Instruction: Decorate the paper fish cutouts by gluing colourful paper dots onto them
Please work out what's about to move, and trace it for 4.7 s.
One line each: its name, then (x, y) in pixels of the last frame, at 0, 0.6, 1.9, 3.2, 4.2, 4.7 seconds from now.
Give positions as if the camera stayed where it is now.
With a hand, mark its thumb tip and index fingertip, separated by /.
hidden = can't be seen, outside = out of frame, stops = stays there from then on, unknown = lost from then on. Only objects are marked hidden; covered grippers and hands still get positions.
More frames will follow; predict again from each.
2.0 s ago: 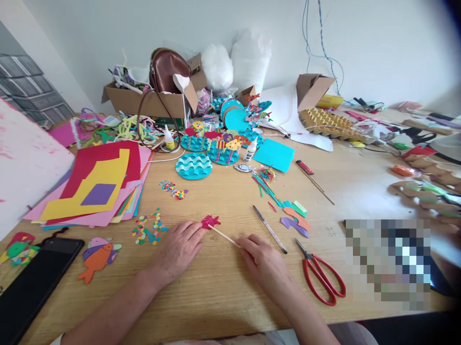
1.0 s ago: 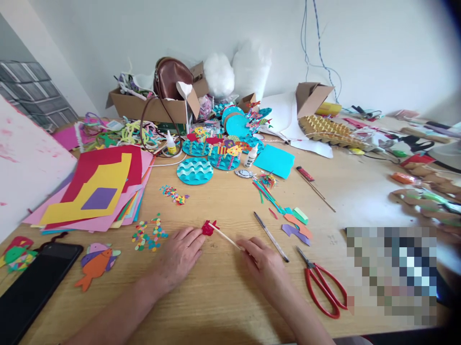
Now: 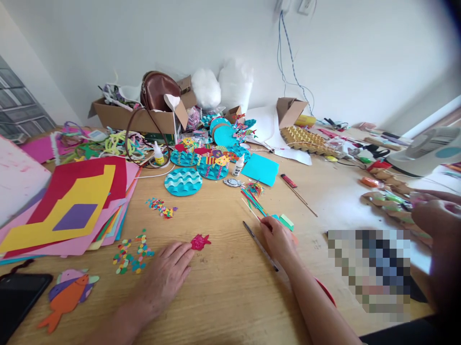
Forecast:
wooden skewer: (258, 219) (255, 219) (263, 228) stops
green paper dot: hidden hidden hidden hidden (164, 204) (181, 217)
left hand: (186, 262)/(195, 252) (186, 262)/(195, 252) (187, 266)/(195, 252) (162, 215)/(168, 216) (163, 205)/(166, 207) (181, 218)/(181, 218)
right hand: (262, 223)/(259, 224) (261, 221)/(258, 224) (195, 212)/(191, 213) (216, 226)/(211, 232) (225, 227)/(219, 229) (200, 222)/(195, 223)

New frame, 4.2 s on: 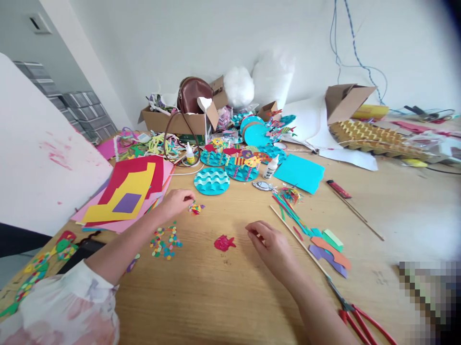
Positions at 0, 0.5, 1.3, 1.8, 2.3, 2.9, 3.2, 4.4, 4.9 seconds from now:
green paper dot: (193, 200) (207, 215) (220, 227) (221, 227) (222, 228) (222, 229) (222, 231) (223, 235) (221, 239)
left hand: (192, 201)/(194, 204) (207, 216)/(208, 216) (216, 228)/(220, 228) (218, 229)/(220, 229) (218, 230)/(219, 231) (216, 232)/(219, 233) (217, 232)/(219, 233) (207, 235)/(212, 238) (209, 253)/(219, 249)
right hand: (252, 232)/(245, 234) (226, 223)/(221, 223) (225, 227)/(222, 230) (227, 228)/(224, 232) (229, 231)/(227, 232) (230, 230)/(227, 232) (232, 231)/(228, 235) (228, 234)/(224, 237) (228, 238)/(225, 244)

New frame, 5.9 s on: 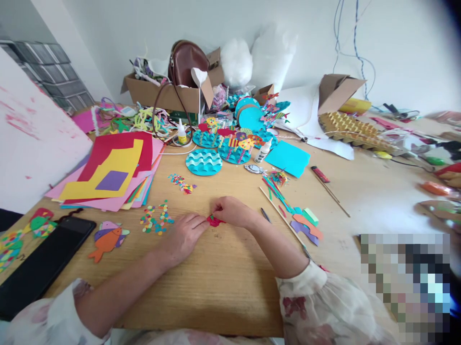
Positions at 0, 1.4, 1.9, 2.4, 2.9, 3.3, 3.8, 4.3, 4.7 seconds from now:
right hand: (219, 215)/(214, 220) (219, 215)/(215, 217) (219, 214)/(216, 217) (218, 214)/(215, 216) (220, 214)/(216, 215) (220, 215)/(212, 219) (219, 217)/(211, 221) (220, 218)/(213, 224) (229, 211)/(220, 213)

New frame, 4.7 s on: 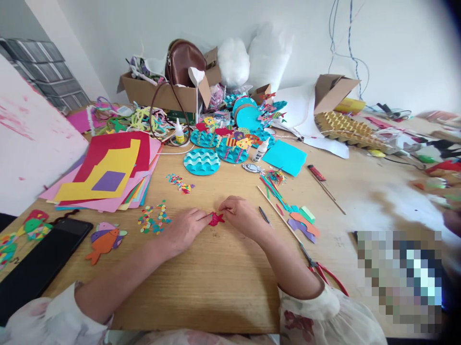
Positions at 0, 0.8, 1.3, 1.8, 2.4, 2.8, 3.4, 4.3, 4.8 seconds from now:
right hand: (227, 210)/(219, 212) (220, 214)/(213, 218) (222, 214)/(214, 218) (221, 216)/(211, 220) (222, 218)/(211, 223) stops

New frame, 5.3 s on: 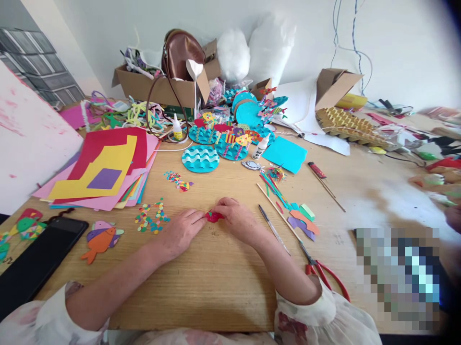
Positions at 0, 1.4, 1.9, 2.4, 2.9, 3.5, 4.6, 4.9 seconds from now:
red paper fish cutout: (213, 218) (215, 218) (214, 218) (216, 215) (225, 214) stops
yellow paper dot: hidden hidden hidden hidden hidden hidden (222, 212) (243, 213)
left hand: (200, 225)/(208, 221) (202, 227)/(211, 221) (201, 227)/(212, 220) (191, 221)/(198, 219) (184, 189)/(188, 189) (185, 186)/(189, 189) (222, 211)/(222, 212) (212, 209)/(222, 209)
right hand: (225, 215)/(210, 216) (231, 207)/(219, 205) (230, 219)/(222, 222) (234, 218)/(227, 219) (238, 214)/(232, 218) (247, 219)/(237, 222) (227, 214)/(225, 219) (244, 213)/(243, 217)

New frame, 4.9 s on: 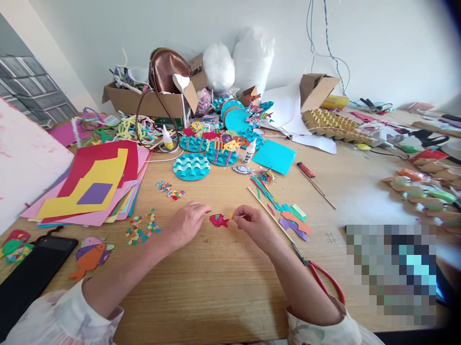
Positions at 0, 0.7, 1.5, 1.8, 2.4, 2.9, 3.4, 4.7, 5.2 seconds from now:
yellow paper dot: (233, 218) (223, 225) (215, 221) (216, 221) (216, 223) stops
left hand: (202, 217)/(213, 215) (203, 226)/(211, 225) (213, 221)/(213, 226) (214, 221)/(213, 226) (220, 220)/(215, 227) (202, 224)/(211, 228) (202, 232)/(215, 227) (204, 234)/(215, 228) (206, 234)/(215, 227)
right hand: (233, 218)/(233, 223) (227, 224)/(227, 229) (226, 221)/(223, 227) (223, 222)/(220, 226) (221, 224)/(219, 228) (219, 224)/(217, 230) (217, 225)/(218, 232) stops

